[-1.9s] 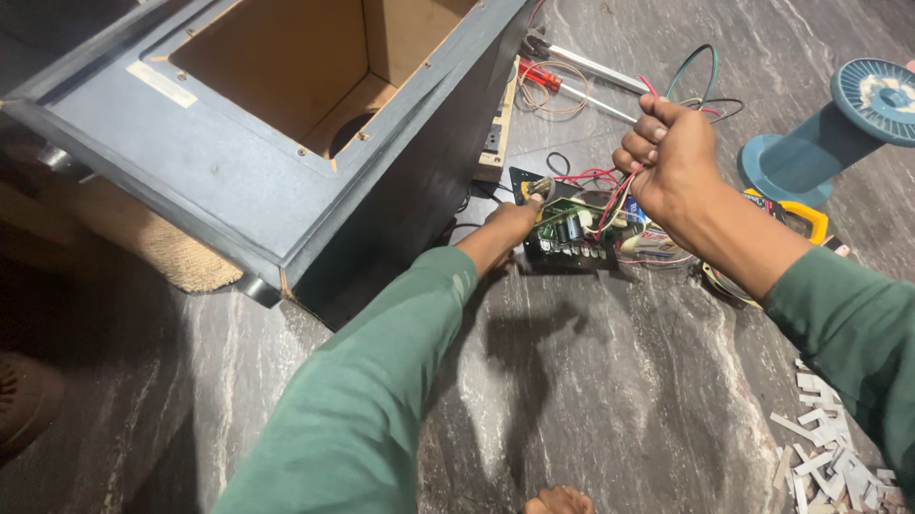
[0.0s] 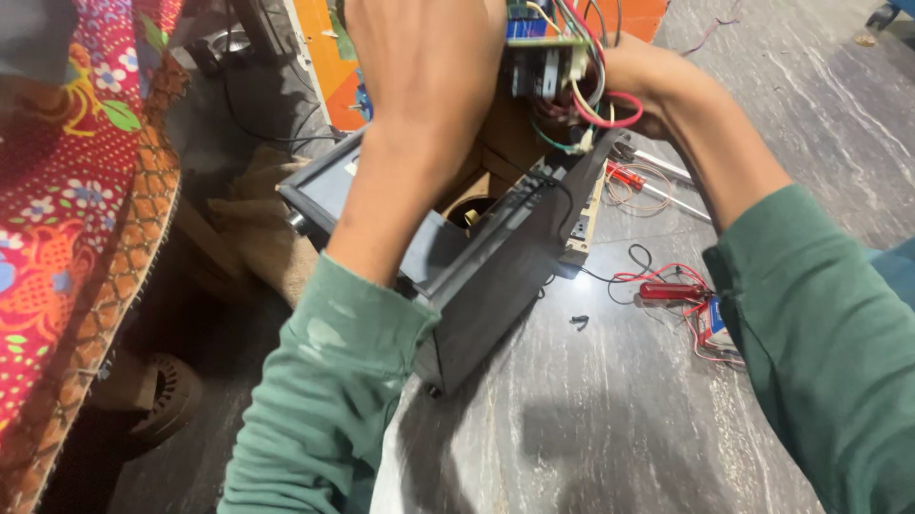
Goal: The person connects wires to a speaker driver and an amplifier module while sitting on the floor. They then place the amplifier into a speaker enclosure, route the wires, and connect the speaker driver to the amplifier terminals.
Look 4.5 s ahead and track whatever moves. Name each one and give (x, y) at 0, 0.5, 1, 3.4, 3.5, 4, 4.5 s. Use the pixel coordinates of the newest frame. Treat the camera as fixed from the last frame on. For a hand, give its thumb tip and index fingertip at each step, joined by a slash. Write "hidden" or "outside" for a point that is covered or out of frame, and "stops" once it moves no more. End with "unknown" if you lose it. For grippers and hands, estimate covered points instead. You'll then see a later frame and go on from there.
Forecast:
black amplifier module with wires: (532, 50) (554, 137) (567, 117) (509, 113) (515, 106) (517, 137) (519, 154)
right hand: (552, 75)/(549, 82) (591, 63)/(578, 61) (586, 70)/(575, 67) (610, 86)/(592, 81) (606, 64)/(587, 59) (595, 47)/(580, 75) (597, 68)/(594, 48)

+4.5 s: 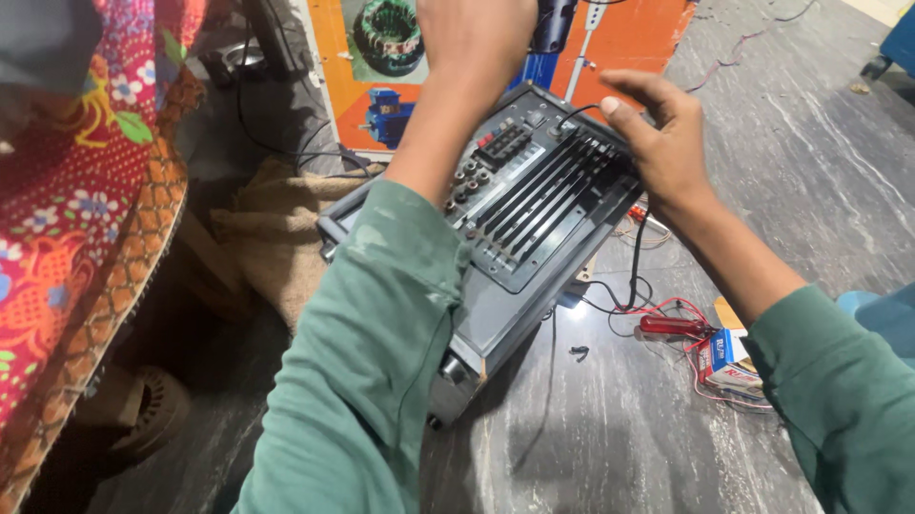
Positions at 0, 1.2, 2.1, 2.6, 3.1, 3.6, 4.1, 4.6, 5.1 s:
black amplifier module with wires: (526, 183) (519, 190) (528, 194) (534, 186) (538, 185) (546, 182) (536, 182) (530, 182) (529, 177)
left hand: outside/(505, 5) (566, 132)/(533, 87) (536, 158)/(532, 100) (545, 158)/(533, 96) (534, 134)/(513, 93) (538, 125)/(511, 99) (548, 122)/(510, 117) (551, 158)/(549, 57) (526, 85)/(528, 85)
right hand: (606, 105)/(604, 85) (555, 241)/(535, 166) (575, 243)/(549, 174) (574, 235)/(539, 165) (462, 166)/(474, 33) (462, 162)/(474, 42) (551, 80)/(582, 66) (577, 93)/(570, 75) (558, 97)/(542, 96)

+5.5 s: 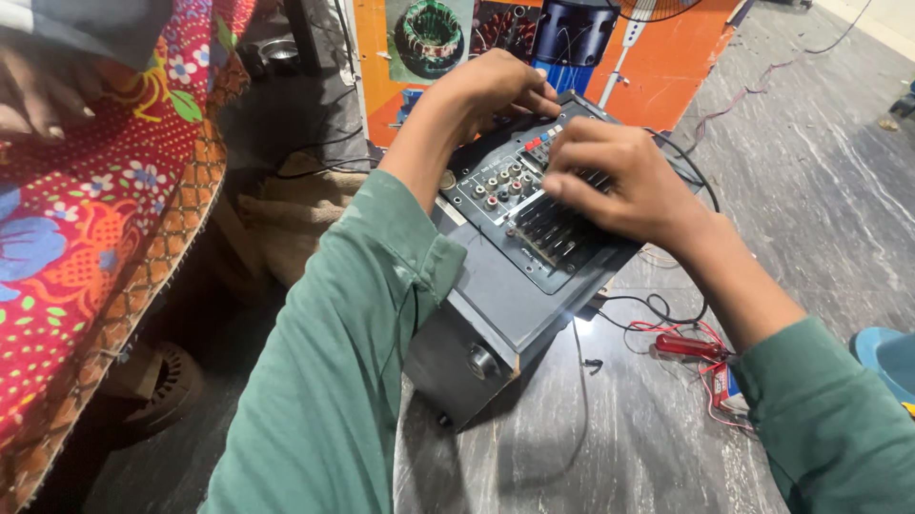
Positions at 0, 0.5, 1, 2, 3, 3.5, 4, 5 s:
black amplifier module with wires: (558, 188) (552, 181) (557, 172) (544, 138) (627, 99) (619, 100) (614, 104) (562, 168)
left hand: (537, 81)/(549, 102) (557, 75)/(558, 96) (492, 4)/(504, 14) (431, 19)/(465, 37) (583, 25)/(582, 14) outside (582, 27)/(555, 7) (558, 72)/(530, 79)
right hand: (544, 190)/(555, 178) (548, 205)/(568, 183) (555, 195)/(577, 177) (532, 96)/(548, 113) (578, 4)/(620, 39) (622, 88)/(636, 63) (640, 87)/(627, 100) (601, 188)/(601, 195)

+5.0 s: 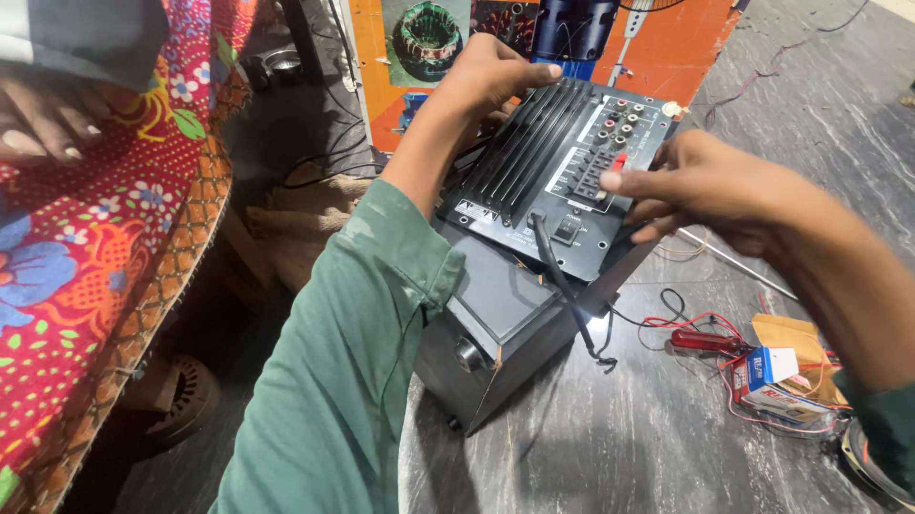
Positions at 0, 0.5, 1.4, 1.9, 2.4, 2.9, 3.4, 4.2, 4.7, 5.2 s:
black amplifier module with wires: (565, 164) (557, 185) (548, 183) (553, 185) (551, 183) (555, 188) (567, 170) (559, 187) (554, 188) (553, 191)
left hand: (556, 68)/(529, 76) (529, 81)/(500, 77) (532, 119)/(506, 100) (533, 123)/(510, 94) (538, 118)/(509, 128) (526, 130)/(518, 122) (525, 132)/(502, 149) (527, 138)/(511, 133) (531, 130)/(517, 149) (582, 117)/(574, 88)
right hand: (605, 183)/(605, 190) (561, 261)/(532, 156) (534, 224)/(535, 150) (544, 217)/(541, 134) (547, 202)/(543, 135) (519, 133)/(511, 87) (410, 177)/(383, 87) (546, 26)/(561, 3) (575, 109)/(617, 55) (619, 156)/(603, 118)

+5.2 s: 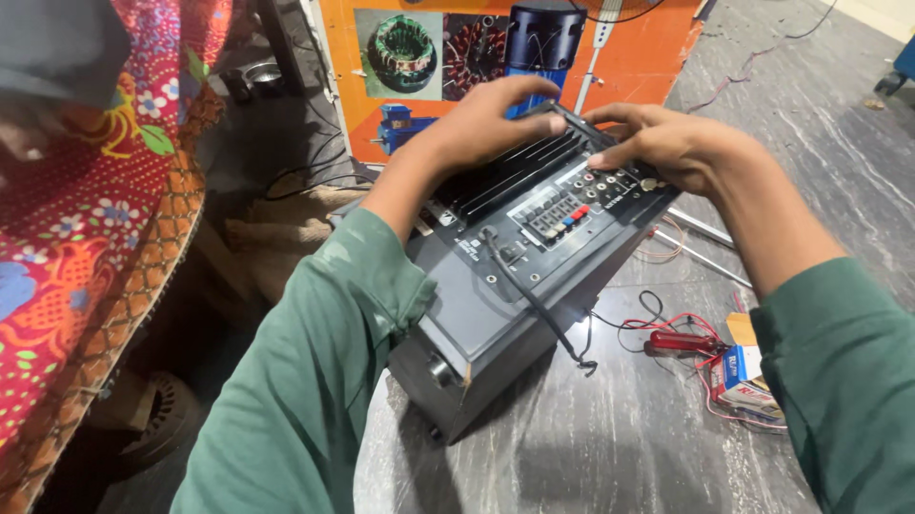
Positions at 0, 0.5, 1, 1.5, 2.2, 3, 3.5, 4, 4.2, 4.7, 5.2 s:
left hand: (557, 127)/(550, 99) (565, 161)/(577, 127) (572, 168)/(603, 125) (555, 167)/(594, 149) (543, 130)/(506, 127) (587, 161)/(528, 130) (595, 147)/(538, 117) stops
right hand: (595, 164)/(579, 127) (597, 150)/(583, 129) (607, 157)/(590, 130) (604, 147)/(591, 138) (592, 141)/(570, 120) (604, 121)/(604, 126) (619, 127)/(608, 138) (634, 80)/(605, 156) (630, 81)/(607, 164) (629, 82)/(591, 150) (613, 102)/(600, 155)

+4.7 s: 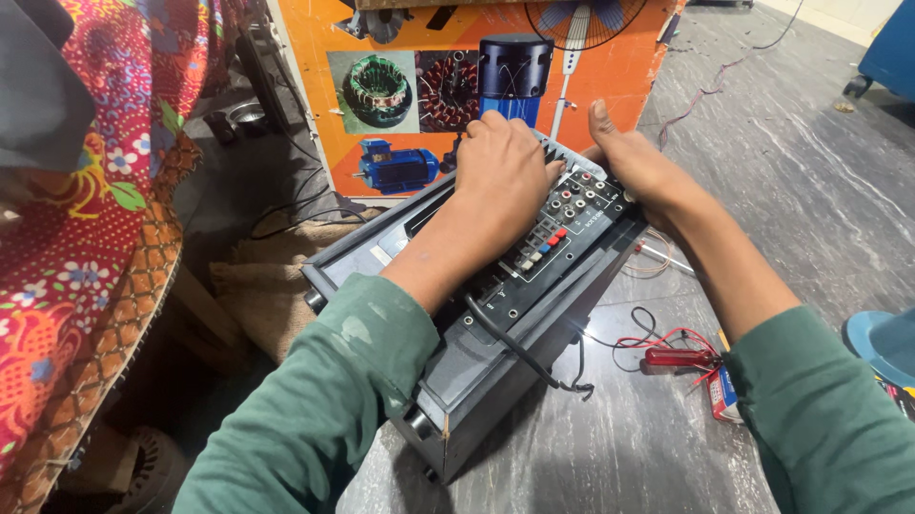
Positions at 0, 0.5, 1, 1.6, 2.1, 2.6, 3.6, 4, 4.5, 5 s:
left hand: (566, 170)/(507, 143) (565, 169)/(508, 144) (560, 168)/(501, 143) (563, 171)/(504, 143) (559, 182)/(506, 151) (554, 181)/(501, 152) (552, 187)/(505, 156) (550, 187)/(507, 154) (549, 193)/(508, 158) (540, 183)/(549, 159)
right hand: (598, 107)/(568, 172) (585, 126)/(577, 177) (595, 122)/(595, 171) (584, 156)/(579, 170) (573, 165)/(576, 177) (569, 167)/(577, 177) (577, 149)/(603, 166) (584, 152)/(610, 165) (579, 166)/(577, 163) (570, 168)/(570, 175)

